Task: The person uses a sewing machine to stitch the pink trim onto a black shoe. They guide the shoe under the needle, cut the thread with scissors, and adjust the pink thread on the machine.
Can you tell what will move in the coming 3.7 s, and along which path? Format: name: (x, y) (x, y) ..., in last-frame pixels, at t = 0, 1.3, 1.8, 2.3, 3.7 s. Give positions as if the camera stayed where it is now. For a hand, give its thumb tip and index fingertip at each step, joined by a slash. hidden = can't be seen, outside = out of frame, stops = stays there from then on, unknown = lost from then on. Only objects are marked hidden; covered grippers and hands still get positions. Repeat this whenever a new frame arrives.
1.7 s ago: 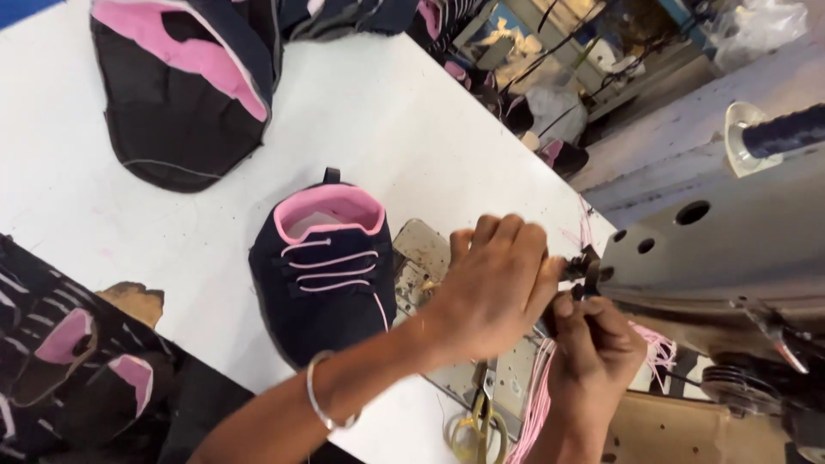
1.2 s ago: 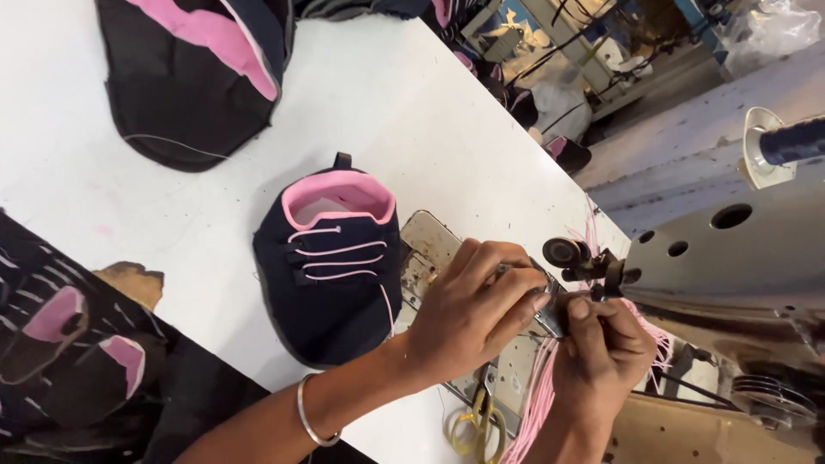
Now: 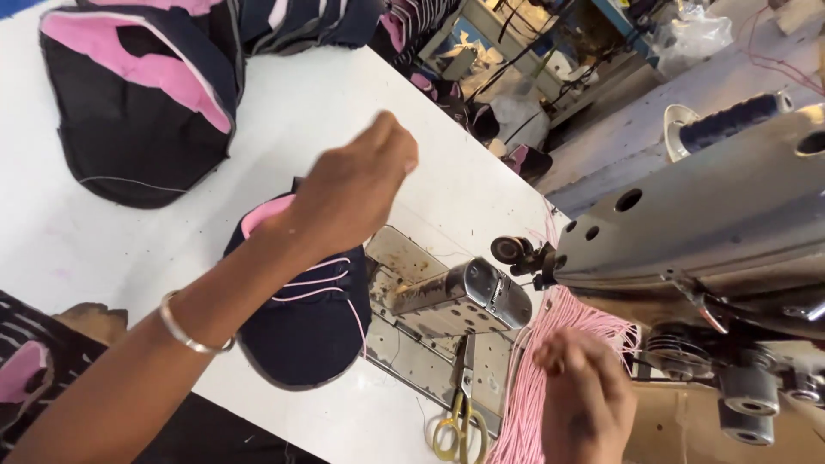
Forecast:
navy shoe upper with pink laces: (303, 303) (303, 303) (374, 407) outside (460, 399)
left hand: (395, 164)/(398, 163) (287, 245)/(286, 220) (359, 409)/(372, 371) outside/(440, 447) (462, 356)/(469, 341)

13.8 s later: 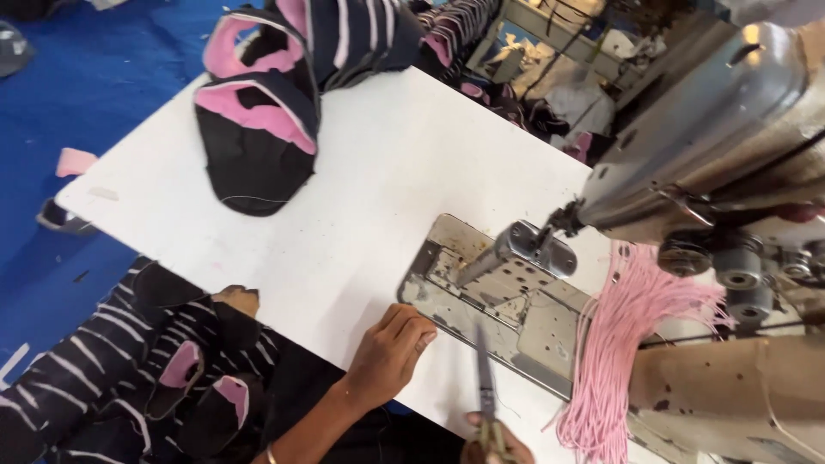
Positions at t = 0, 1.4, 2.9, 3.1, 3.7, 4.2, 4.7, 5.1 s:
scissors with yellow handles: (487, 406) (517, 356) stops
left hand: (433, 335)/(427, 334) (588, 230)/(599, 200) (586, 172)/(582, 170) (593, 195)/(583, 193) (657, 177)/(652, 180) (627, 199)/(619, 203) (520, 215)/(517, 229) (378, 325)/(384, 331)
right hand: (488, 447)/(472, 419) (773, 315)/(774, 313) (721, 204)/(725, 198) (761, 222)/(750, 223) (718, 204)/(713, 196) (684, 233)/(696, 220) (532, 356)/(563, 339) (404, 327)/(404, 301)

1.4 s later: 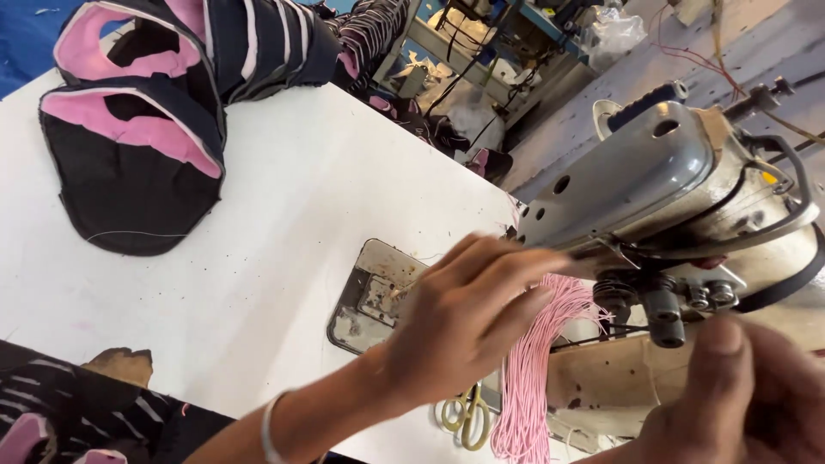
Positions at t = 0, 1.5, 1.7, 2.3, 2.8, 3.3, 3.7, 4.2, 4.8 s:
left hand: (549, 294)/(560, 266) (548, 240)/(545, 238) (555, 263)/(546, 261) (612, 243)/(608, 246) (579, 254)/(572, 258) (478, 272)/(475, 285) (321, 368)/(327, 372) (475, 304)/(466, 299) (505, 239)/(513, 252)
right hand: (706, 365)/(704, 358) (663, 264)/(665, 256) (698, 284)/(687, 282) (661, 264)/(654, 253) (632, 292)/(641, 277) (487, 396)/(515, 377) (352, 376)/(351, 347) (513, 333)/(513, 331) (547, 291)/(556, 295)

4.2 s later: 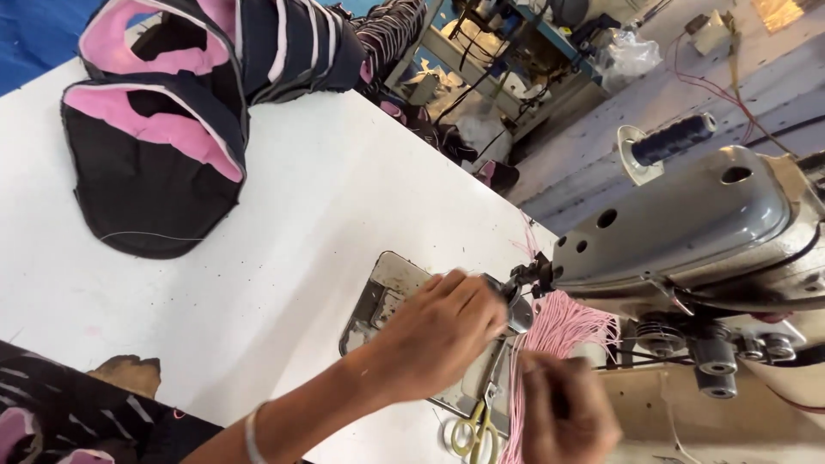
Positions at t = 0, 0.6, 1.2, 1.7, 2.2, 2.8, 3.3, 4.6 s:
left hand: (498, 332)/(488, 326) (530, 267)/(535, 280) (518, 267)/(523, 274) (549, 265)/(545, 288) (538, 271)/(541, 284) (542, 274)/(544, 287) (524, 282)/(543, 271) (518, 292)/(541, 263)
right hand: (531, 361)/(531, 359) (570, 323)/(579, 327) (566, 359)/(559, 356) (574, 355)/(593, 356) (566, 336)/(584, 342) (563, 308)/(575, 315) (556, 307)/(570, 316) (559, 308)/(567, 301)

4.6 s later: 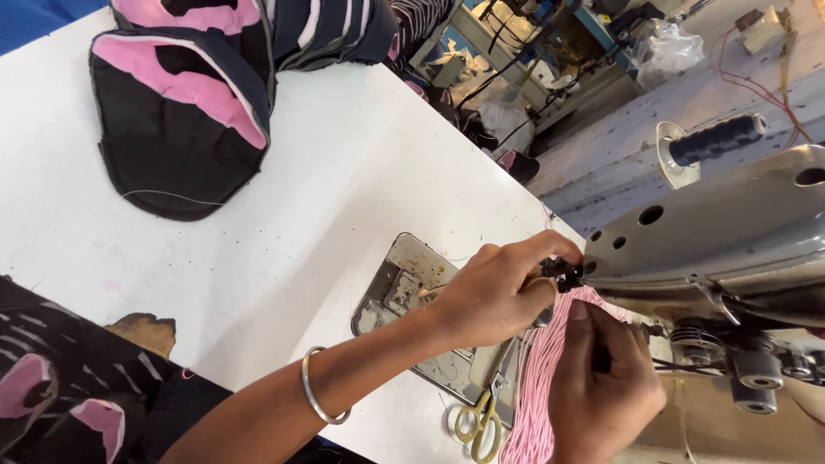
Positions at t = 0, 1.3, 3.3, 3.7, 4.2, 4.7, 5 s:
scissors with yellow handles: (486, 405) (486, 405) (421, 445) (469, 410) (465, 409) stops
left hand: (548, 287)/(574, 260) (497, 283)/(497, 301) (448, 384)/(449, 375) (521, 296)/(520, 291) (522, 279)/(530, 270) (533, 285)/(535, 279) (545, 293)/(546, 289)
right hand: (586, 307)/(594, 301) (574, 343)/(588, 333) outside/(406, 455) (453, 436)/(468, 420) stops

